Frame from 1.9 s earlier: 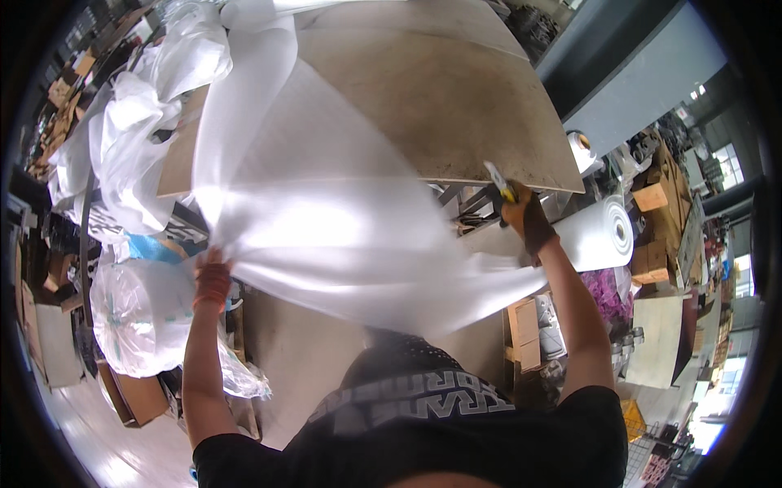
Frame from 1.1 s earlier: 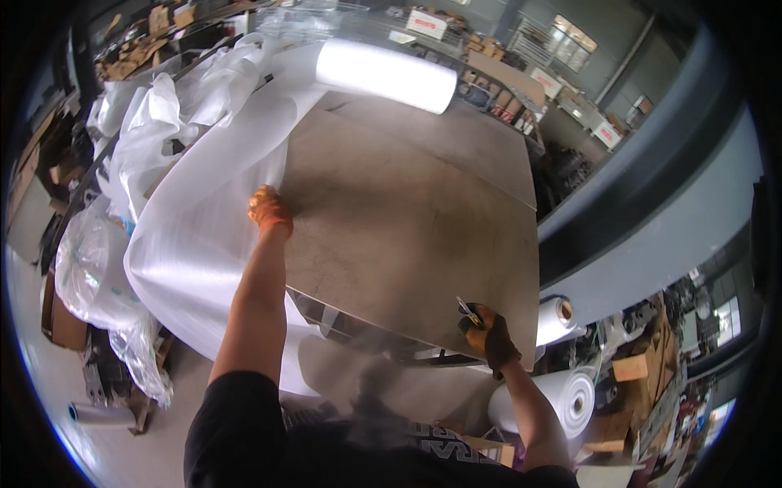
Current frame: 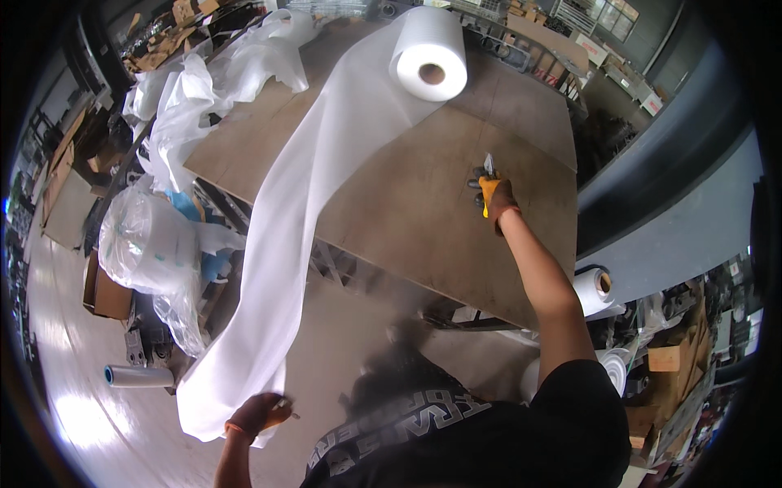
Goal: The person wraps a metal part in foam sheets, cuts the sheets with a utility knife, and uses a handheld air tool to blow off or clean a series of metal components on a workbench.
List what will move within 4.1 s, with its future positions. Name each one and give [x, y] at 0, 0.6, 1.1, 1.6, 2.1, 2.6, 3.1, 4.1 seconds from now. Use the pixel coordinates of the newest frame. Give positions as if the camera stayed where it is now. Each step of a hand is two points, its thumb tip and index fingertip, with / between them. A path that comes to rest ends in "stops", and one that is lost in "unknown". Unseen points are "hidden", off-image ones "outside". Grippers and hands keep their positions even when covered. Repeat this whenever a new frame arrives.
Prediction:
yellow utility knife: [489, 177] [500, 109] [496, 105] [424, 114] [442, 130] [455, 204] [479, 130] [461, 129]
white foam roll: [430, 55] [459, 71] [461, 73] [427, 37] stops
white foam sheet: [250, 329] [302, 192] [270, 194] [303, 228] [333, 282] [323, 253] [353, 256] [362, 256]
left hand: [289, 414]/[286, 401] [296, 219]/[299, 203] [226, 229]/[234, 217] [359, 224]/[366, 208] [410, 222]/[401, 190] [408, 160]/[395, 142] [396, 207]/[373, 170] [404, 188]/[376, 163]
right hand: [478, 177]/[475, 170] [480, 102]/[508, 105] [495, 102]/[501, 105] [421, 114]/[413, 107] [446, 132]/[443, 125] [444, 196]/[439, 185] [475, 127]/[478, 130] [458, 131]/[459, 124]

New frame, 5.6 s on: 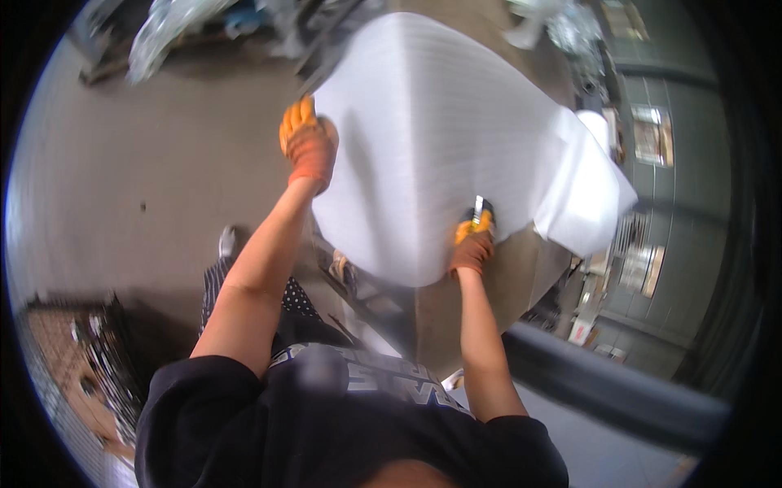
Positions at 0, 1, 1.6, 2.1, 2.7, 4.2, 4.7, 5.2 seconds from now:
yellow utility knife: [477, 216] [505, 143] [471, 52] [482, 90] [490, 349] [450, 273] [473, 301] [455, 209]
white foam roll: [594, 134] [594, 134] [594, 134] hidden hidden hidden [599, 195] [578, 161]
white foam sheet: [397, 171] [412, 145] [424, 127] [423, 138] [320, 173] [320, 173] hidden hidden
white foam sheet: hidden hidden hidden hidden hidden [469, 137] [246, 120] [247, 117]
left hand: [327, 124]/[318, 106] [433, 97]/[458, 72] [435, 83]/[462, 61] [443, 66]/[480, 61] [468, 109]/[502, 115] [389, 122]/[389, 118] [74, 99]/[76, 96] [343, 21]/outside
right hand: [470, 216]/[478, 210] [510, 156]/[508, 155] [468, 67]/[471, 56] [482, 109]/[480, 91] [488, 347]/[488, 342] [432, 282]/[445, 282] [461, 303]/[466, 298] [442, 228]/[465, 220]

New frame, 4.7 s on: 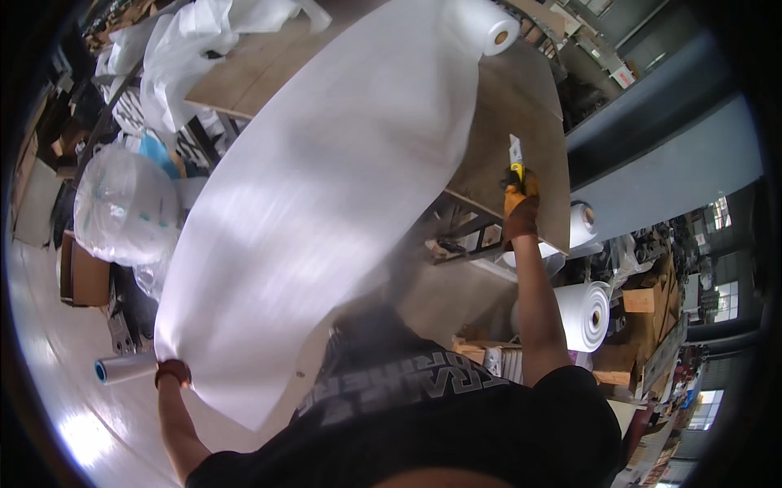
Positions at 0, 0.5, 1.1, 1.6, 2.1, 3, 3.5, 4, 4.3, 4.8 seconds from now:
yellow utility knife: [516, 166] [439, 139] [480, 119] [452, 97] [339, 72] [564, 179] [526, 160] [478, 60] [378, 53] [439, 30]
white foam roll: [479, 21] [453, 6] [453, 6] [453, 6] [453, 6] [453, 6] [453, 6] [416, 16] [354, 21] [400, 3]
white foam sheet: [287, 256] [294, 252] [313, 254] [319, 220] [352, 174] [359, 152] [359, 152] hidden hidden hidden
white foam sheet: hidden hidden hidden hidden hidden hidden [397, 72] [316, 201] [313, 190] [335, 212]
left hand: [185, 381]/[183, 379] [259, 161]/[241, 131] [345, 132]/[315, 125] [326, 160]/[306, 142] [298, 98]/[280, 79] [320, 83]/[330, 61] [365, 82]/[361, 83] [242, 252]/[236, 255] [259, 269]/[261, 270] [275, 271]/[276, 271]
right hand: [511, 176]/[510, 170] [448, 157]/[451, 136] [482, 135]/[478, 119] [456, 109]/[452, 101] [353, 79]/[347, 71] [560, 180]/[558, 177] [529, 165]/[532, 158] [480, 71]/[478, 65] [390, 47]/[386, 45] [444, 38]/[443, 27]

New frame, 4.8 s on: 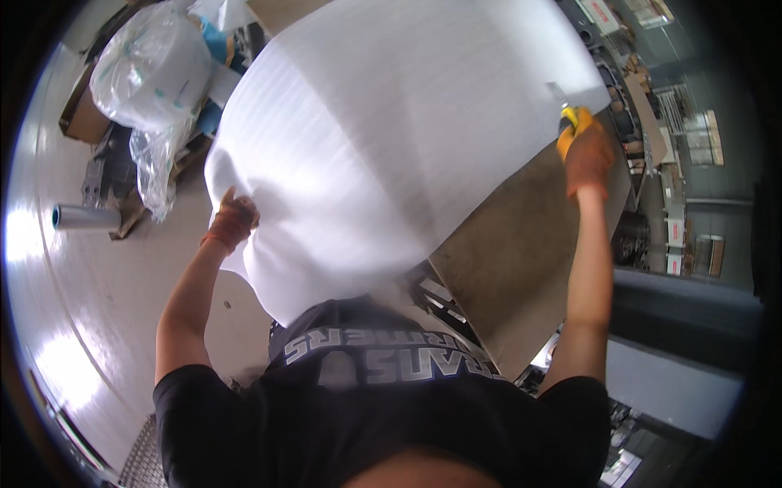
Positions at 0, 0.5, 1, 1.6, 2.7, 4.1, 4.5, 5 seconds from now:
yellow utility knife: [568, 115] [467, 107] [506, 70] outside [471, 6] [450, 54] [567, 279] [554, 108]
white foam roll: [550, 49] [531, 32] [524, 18] [524, 18] [524, 18] [524, 18] [524, 18] [505, 36]
white foam sheet: [342, 195] [316, 177] [328, 146] [363, 113] [378, 109] [369, 124] [377, 119] [378, 104]
left hand: [250, 220]/[251, 220] [192, 274]/[191, 270] [279, 45]/[287, 21] [333, 94]/[333, 64] [397, 42]/[385, 21] [375, 2]/outside [380, 11]/[379, 1] [364, 85]/[376, 54]
right hand: [566, 126]/[574, 114] [477, 119]/[482, 108] [511, 77]/[519, 81] [408, 7]/[414, 3] [467, 7]/[460, 4] [468, 74]/[453, 63] [567, 285]/[570, 275] [545, 118]/[542, 109]

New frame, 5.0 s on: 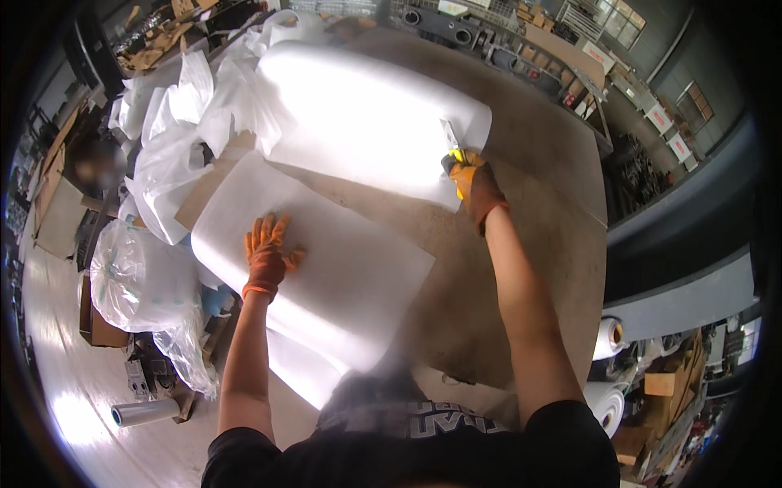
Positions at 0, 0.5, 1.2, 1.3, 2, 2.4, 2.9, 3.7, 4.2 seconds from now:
yellow utility knife: [456, 149] [580, 62] [472, 181] [459, 204] [395, 171] [408, 329] [565, 287] [470, 406] [531, 280]
white foam roll: [373, 116] [352, 139] [406, 141] [435, 140] [510, 110] [519, 91] stops
white foam sheet: hidden hidden hidden hidden hidden [438, 159] [375, 223] [388, 376] [406, 315]
left hand: [294, 248]/[286, 217] [267, 218]/[250, 202] [333, 97]/[338, 88] [347, 83]/[357, 71] [412, 53]/[416, 38] [427, 203]/[428, 165] [342, 291]/[355, 280] [242, 438]/[221, 428] [337, 326]/[350, 310]
right hand: [453, 166]/[447, 158] [581, 46]/[570, 39] [455, 186]/[455, 177] [451, 200]/[455, 195] [387, 166]/[380, 160] [410, 332]/[384, 322] [556, 291]/[556, 273] [474, 408]/[459, 399] [539, 273]/[531, 270]

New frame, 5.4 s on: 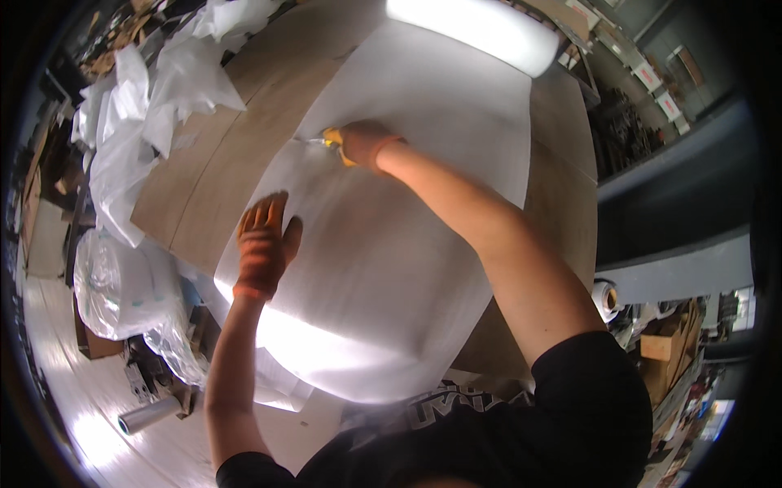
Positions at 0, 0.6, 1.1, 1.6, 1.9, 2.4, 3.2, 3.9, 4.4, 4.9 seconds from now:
yellow utility knife: [325, 140] [601, 284] [578, 329] [532, 293] [490, 188] [324, 92] [593, 341] [459, 191] [431, 76] [350, 104]
white foam roll: [474, 29] [474, 29] [474, 29] [505, 90] [463, 54] [463, 54] [463, 54] [464, 83] [391, 69] [408, 50]
white foam sheet: [360, 281] [381, 299] [381, 299] hidden hidden hidden hidden hidden hidden hidden
white foam sheet: hidden hidden [413, 136] [294, 344] [319, 323] [359, 254] [363, 240] [363, 240] hidden hidden
left hand: [290, 230]/[279, 204] [400, 183]/[417, 149] [350, 206]/[354, 203] [233, 467]/[232, 463] [192, 346]/[188, 340] [317, 139]/[307, 119] [387, 121]/[394, 121] [290, 294]/[285, 293] [243, 469]/[243, 470] [179, 280]/[161, 258]
right hand: [354, 148]/[335, 140] [604, 288]/[602, 280] [584, 339]/[581, 321] [545, 307]/[537, 293] [502, 203]/[492, 188] [333, 96]/[335, 95] [592, 345]/[595, 332] [470, 206]/[470, 194] [437, 95]/[443, 89] [366, 112]/[366, 107]

